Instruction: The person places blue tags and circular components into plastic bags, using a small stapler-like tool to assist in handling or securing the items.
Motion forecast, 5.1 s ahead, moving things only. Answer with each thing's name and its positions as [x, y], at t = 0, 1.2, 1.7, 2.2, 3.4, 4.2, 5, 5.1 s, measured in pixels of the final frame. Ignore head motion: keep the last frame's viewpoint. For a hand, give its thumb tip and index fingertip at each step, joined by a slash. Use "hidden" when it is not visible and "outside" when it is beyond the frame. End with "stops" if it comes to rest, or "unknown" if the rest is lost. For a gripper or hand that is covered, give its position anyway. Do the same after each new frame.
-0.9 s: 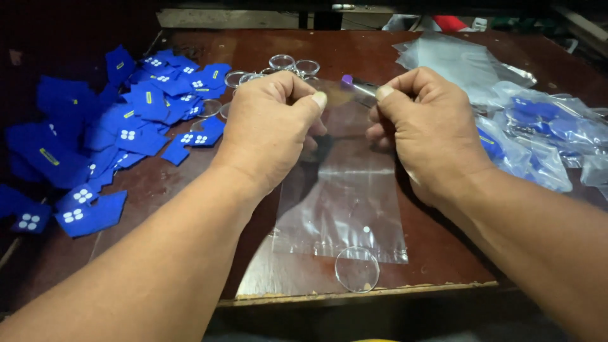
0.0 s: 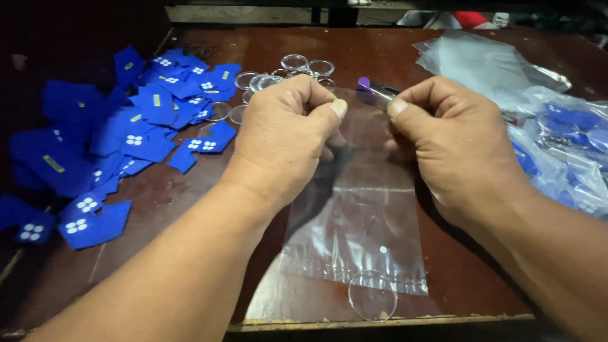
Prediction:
clear plastic bag: [358, 192] [359, 164] [352, 175] [351, 157] [367, 148] [349, 168] [359, 161] [359, 157]
left hand: [340, 107]/[336, 122] [325, 94]/[321, 102] [326, 97]/[328, 108] [311, 92]/[312, 98] [334, 99]/[331, 113] [333, 96]/[327, 121] [326, 89]/[326, 111] [326, 93]/[328, 107]
right hand: [388, 104]/[395, 116] [375, 89]/[388, 99] [359, 110]/[364, 116] [355, 106]/[359, 116] [384, 80]/[395, 102] [376, 84]/[377, 89] [374, 88]/[384, 103] [376, 88]/[383, 97]

